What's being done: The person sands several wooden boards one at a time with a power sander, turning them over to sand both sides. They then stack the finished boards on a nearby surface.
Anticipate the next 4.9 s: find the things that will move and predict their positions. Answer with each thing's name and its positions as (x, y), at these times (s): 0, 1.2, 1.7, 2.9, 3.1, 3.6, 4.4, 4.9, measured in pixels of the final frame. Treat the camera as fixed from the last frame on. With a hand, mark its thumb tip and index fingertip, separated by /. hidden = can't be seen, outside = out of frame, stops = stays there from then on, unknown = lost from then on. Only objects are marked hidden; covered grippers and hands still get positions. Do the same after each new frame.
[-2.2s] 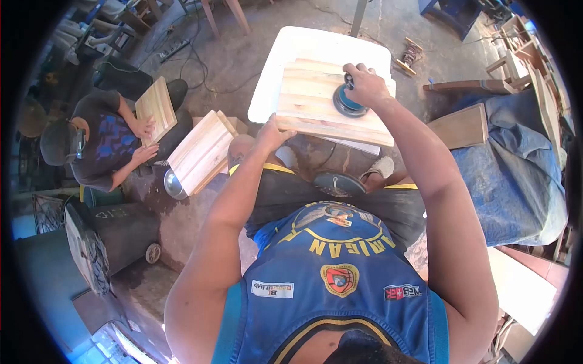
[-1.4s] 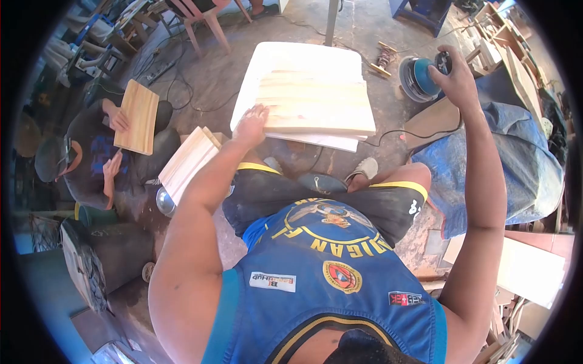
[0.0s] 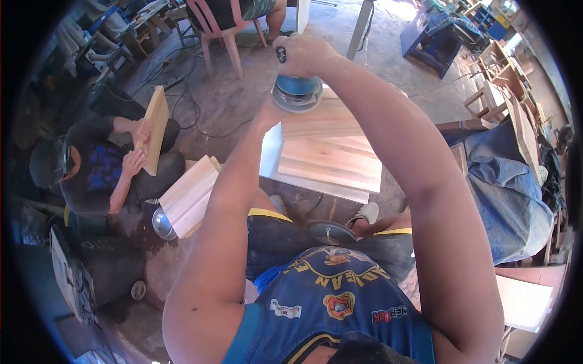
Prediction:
blue orbital power sander: (297, 86) (386, 87) (296, 85) (459, 126) (471, 141) (494, 117) (392, 71) (329, 63)
striped wooden board: (326, 116) (340, 114) (328, 117) (350, 108) (350, 106) (372, 106) (354, 122) (353, 124)
left hand: (301, 106)/(294, 91) (302, 108)/(296, 95) (302, 107)/(295, 91) (376, 109)/(369, 89) (396, 112)/(387, 92) (374, 70)/(351, 56) (340, 95)/(318, 84) (342, 92)/(325, 74)
right hand: (284, 65)/(280, 49) (386, 72)/(381, 47) (283, 70)/(274, 43) (465, 113)/(469, 101) (480, 134)/(486, 124) (512, 104)/(517, 89) (393, 42)/(377, 13) (314, 37)/(300, 4)

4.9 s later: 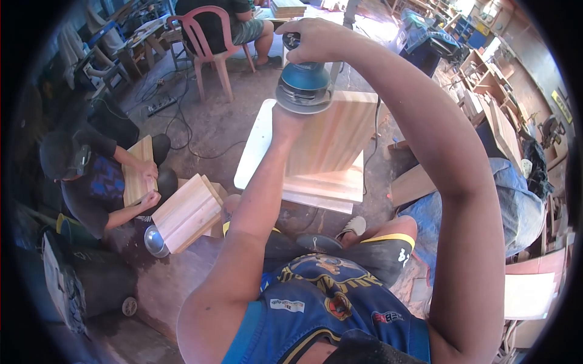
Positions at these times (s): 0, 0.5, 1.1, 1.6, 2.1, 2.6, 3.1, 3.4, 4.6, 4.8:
blue orbital power sander: (304, 80) (377, 85) (301, 82) (397, 87) (448, 139) (465, 130) (395, 121) (353, 121) (334, 116) (366, 120)
striped wooden board: (328, 133) (329, 134) (330, 136) (335, 134) (341, 135) (350, 128) (321, 147) (314, 147) stops
left hand: (318, 106)/(302, 91) (317, 105)/(301, 97) (317, 108)/(306, 94) (319, 104)/(303, 97) (370, 118)/(357, 98) (342, 95)/(326, 83) (285, 133)/(276, 125) (278, 138)/(270, 127) stops
right hand: (291, 59)/(280, 31) (377, 65)/(364, 38) (288, 61)/(273, 36) (397, 66)/(387, 42) (455, 127)/(459, 113) (477, 119)/(482, 106) (403, 100)/(405, 82) (357, 107)/(350, 84) (333, 102)/(326, 80) (371, 104)/(364, 82)

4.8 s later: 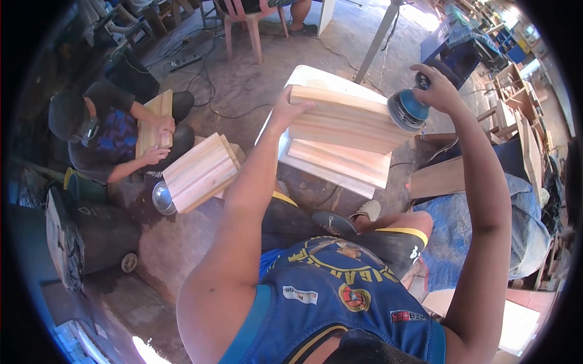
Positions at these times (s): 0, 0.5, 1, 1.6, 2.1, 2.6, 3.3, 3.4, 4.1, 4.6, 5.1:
blue orbital power sander: (410, 106) (354, 93) (362, 94) (467, 152) (503, 160) (500, 109) (425, 83) (412, 75) (392, 68) (354, 65) (349, 75)
striped wooden board: (348, 120) (347, 122) (358, 129) (365, 121) (391, 103) (382, 120) (367, 118) (368, 117) (365, 117) (364, 119) (362, 123)
left hand: (314, 106)/(306, 91) (292, 79)/(301, 84) (359, 110)/(346, 70) (390, 134)/(385, 106) (393, 78)/(374, 57) (367, 96)/(346, 84) (352, 101)/(337, 88) (353, 101)/(339, 85) (360, 92)/(347, 72) (363, 88)/(347, 70) (361, 87)/(346, 68)
right hand: (418, 91)/(414, 67) (351, 75)/(343, 50) (351, 77)/(344, 48) (472, 140)/(477, 122) (518, 151)/(525, 140) (522, 96)/(525, 78) (433, 60)/(419, 29) (419, 53)/(404, 21) (399, 41)/(381, 11) (363, 48)/(336, 15) (367, 74)/(339, 37)

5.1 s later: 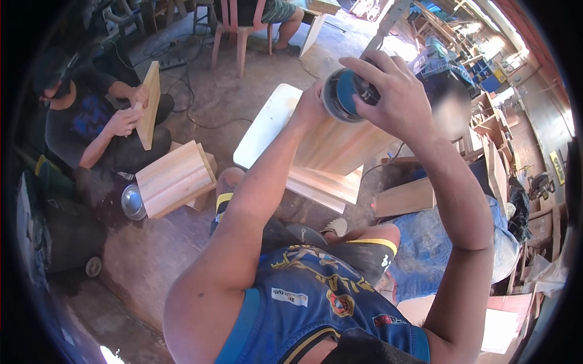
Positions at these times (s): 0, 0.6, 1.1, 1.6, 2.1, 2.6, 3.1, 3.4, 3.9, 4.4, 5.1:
blue orbital power sander: (350, 94) (359, 100) (394, 107) (348, 79) (444, 137) (456, 185) (432, 194) (435, 199) (439, 197) (424, 196) (350, 168)
striped wooden board: (344, 138) (339, 139) (345, 135) (351, 136) (352, 137) (361, 140) (372, 142) (368, 140) (352, 128) (337, 128) (259, 119)
left hand: (348, 107)/(335, 89) (343, 107)/(333, 88) (345, 114)/(334, 92) (344, 114)/(340, 92) (341, 103)/(333, 89) (399, 135)/(388, 111) (406, 120)/(391, 113) (359, 113)/(348, 97) (330, 113)/(325, 87) (314, 144)/(312, 131) (232, 136)/(231, 128)
right hand: (363, 95)/(348, 62) (366, 111)/(353, 81) (411, 95)/(405, 61) (349, 51)/(337, 22) (453, 119)/(451, 96) (466, 181)/(474, 171) (443, 194)/(452, 187) (445, 199)/(455, 193) (446, 202)/(458, 195) (435, 199)/(447, 191) (352, 160)/(353, 144)

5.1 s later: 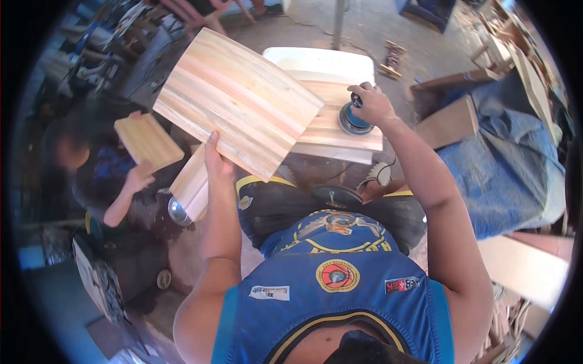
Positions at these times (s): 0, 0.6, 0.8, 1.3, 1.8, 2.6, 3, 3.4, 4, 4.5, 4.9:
blue orbital power sander: (357, 115) (328, 107) (322, 94) (328, 116) (342, 129) hidden hidden (362, 131) (361, 127) stops
striped wooden board: (239, 103) (236, 112) (245, 106) (249, 111) (252, 104) (302, 83) (413, 85) (503, 95) (543, 104) (541, 101) (543, 99)
left hand: (217, 132)/(218, 123) (204, 151)/(216, 135) (211, 144)/(228, 127) (217, 138)/(237, 114) (226, 135)/(250, 112) (261, 109)/(280, 94) (375, 84)/(383, 77) (368, 132)/(363, 109) (368, 114)/(359, 113) stops
right hand: (355, 106)/(351, 87) (319, 102)/(316, 87) (321, 99)/(318, 85) (326, 107)/(320, 93) (332, 119)/(333, 100) (401, 142)/(370, 109) (438, 154)/(428, 122) (520, 152)/(512, 127) (554, 125)/(550, 122) (556, 127)/(548, 122) (552, 122)/(549, 138)

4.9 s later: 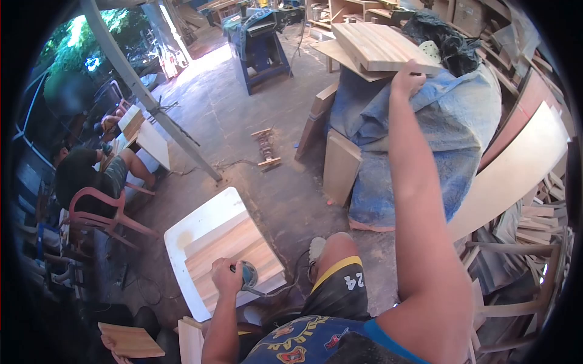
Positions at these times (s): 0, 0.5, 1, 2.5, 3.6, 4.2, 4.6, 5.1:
blue orbital power sander: (245, 273) (245, 274) (228, 282) (176, 268) (216, 243) (235, 230) (209, 252) (183, 270)
striped wooden board: (384, 46) (383, 43) (368, 48) (368, 48) (368, 48) (368, 48) hidden hidden
left hand: (240, 264)/(235, 266) (239, 262)/(234, 264) (212, 269)/(214, 262) (208, 278)/(190, 278) stops
right hand: (409, 60)/(422, 76) (365, 57)/(367, 45) (228, 291)/(208, 269) (172, 267)/(164, 256) (211, 240)/(205, 227) (232, 225)/(226, 210) (206, 246)/(195, 235) (177, 268)/(168, 256)

